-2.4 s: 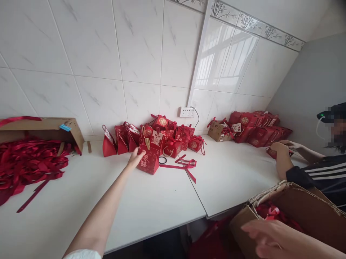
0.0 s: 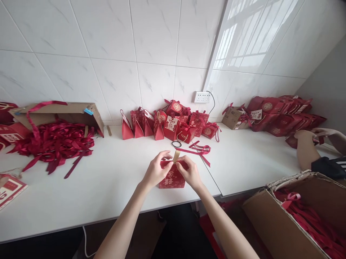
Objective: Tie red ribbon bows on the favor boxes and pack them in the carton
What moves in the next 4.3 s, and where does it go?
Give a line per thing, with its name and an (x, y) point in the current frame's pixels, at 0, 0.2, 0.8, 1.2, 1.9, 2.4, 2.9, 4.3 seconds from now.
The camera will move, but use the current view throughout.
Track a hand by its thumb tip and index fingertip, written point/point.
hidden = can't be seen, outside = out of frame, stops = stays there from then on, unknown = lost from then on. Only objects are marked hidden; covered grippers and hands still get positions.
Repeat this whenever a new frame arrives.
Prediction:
red floral gift bag with gold loop: (172, 176) (172, 174) (171, 175) (172, 175) (174, 174) (198, 190) (191, 177) (170, 180)
left hand: (172, 161)/(172, 153) (174, 159)/(173, 162) (172, 163)/(174, 163) (172, 162)/(170, 156) (171, 181)/(165, 166) (194, 207)/(178, 174) (190, 199)/(169, 161) (153, 188)/(170, 177)
right hand: (177, 162)/(176, 163) (177, 162)/(175, 162) (177, 161)/(176, 164) (177, 161)/(176, 164) (182, 168)/(183, 160) (217, 171)/(209, 167) (208, 172)/(201, 172) (182, 183)/(180, 160)

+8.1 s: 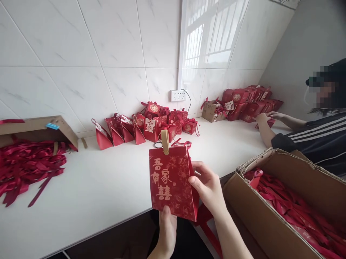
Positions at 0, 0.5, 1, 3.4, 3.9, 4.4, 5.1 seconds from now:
red floral gift bag with gold loop: (172, 183) (164, 191) (189, 185) hidden hidden hidden hidden
red favor box with ribbon bow and rope handles: hidden hidden hidden (149, 146) (149, 146) (149, 146) (148, 171)
left hand: (163, 201)/(170, 183) (165, 195)/(175, 190) unknown
right hand: (188, 177)/(185, 169) (175, 201)/(172, 176) (218, 185)/(204, 170) unknown

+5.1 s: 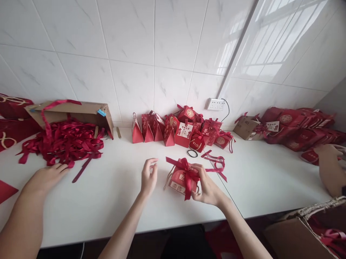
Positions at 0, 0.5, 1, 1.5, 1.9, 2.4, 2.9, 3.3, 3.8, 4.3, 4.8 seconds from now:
red favor box with ribbon bow and rope handles: (184, 178) (184, 185) (186, 184) (186, 187) (187, 186) (188, 189) (187, 189) (188, 189) stops
left hand: (155, 164)/(159, 162) (171, 176)/(168, 183) (185, 208)/(181, 215) (186, 175)/(186, 176) (184, 175)/(184, 180) (183, 178)/(183, 183) (183, 178)/(183, 183) (182, 176)/(179, 175) (180, 176)/(176, 186) (180, 176)/(175, 187) (176, 176)/(175, 187)
right hand: (192, 190)/(189, 167) (201, 198)/(196, 172) (181, 192)/(183, 205) (178, 208)/(178, 222) (200, 195)/(194, 213) (198, 194)/(197, 205) (198, 199)/(202, 207) (210, 177)/(206, 187) (195, 175)/(202, 185) (195, 175)/(201, 185) (198, 175)/(203, 185)

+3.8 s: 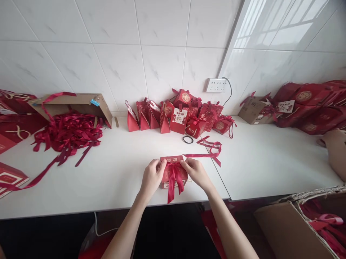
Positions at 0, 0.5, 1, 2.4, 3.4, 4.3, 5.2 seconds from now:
red favor box with ribbon bow and rope handles: (174, 172) (173, 170) (174, 170) (175, 169) (176, 170) (158, 178) (160, 178)
left hand: (166, 160)/(162, 170) (165, 161)/(161, 171) (163, 161)/(162, 171) (163, 165)/(160, 172) (175, 165)/(176, 165) (156, 172)/(155, 174) (152, 167)/(147, 178)
right hand: (180, 160)/(189, 170) (181, 160)/(187, 169) (183, 159)/(189, 169) (180, 184)/(180, 175) (163, 189)/(157, 187) (168, 180)/(176, 192) (169, 166)/(178, 177)

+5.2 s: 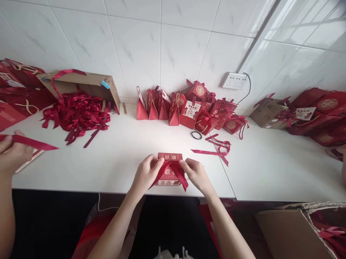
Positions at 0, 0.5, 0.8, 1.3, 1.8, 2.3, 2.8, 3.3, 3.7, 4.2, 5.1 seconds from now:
red favor box with ribbon bow and rope handles: (170, 169) (170, 168) (171, 167) (172, 169) (171, 168) (172, 169) (173, 168) (176, 169) (178, 168) (198, 174) (221, 171)
left hand: (162, 157)/(156, 167) (159, 157)/(155, 168) (161, 157)/(156, 169) (161, 163)/(157, 174) (156, 179)/(149, 192) (164, 157)/(159, 168) (162, 158)/(158, 170) (167, 158)/(161, 168) (173, 170)/(170, 176) (199, 196)/(198, 212) (196, 158)/(194, 158)
right hand: (180, 158)/(187, 170) (180, 157)/(185, 166) (182, 157)/(187, 167) (174, 172)/(173, 166) (168, 180)/(166, 164) (185, 157)/(188, 169) (185, 157)/(189, 167) (186, 165)/(188, 152) (178, 183)/(188, 150) (194, 196)/(223, 160) (238, 189)/(244, 162)

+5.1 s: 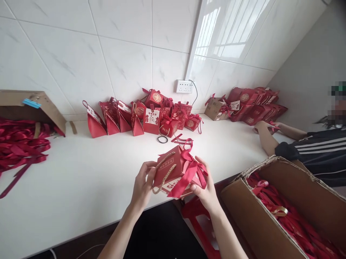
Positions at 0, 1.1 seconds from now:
red favor box with ribbon bow and rope handles: (179, 172) (245, 184)
left hand: (155, 167)/(157, 167) (210, 166)/(210, 161)
right hand: (191, 184)/(196, 157) (237, 195)/(262, 181)

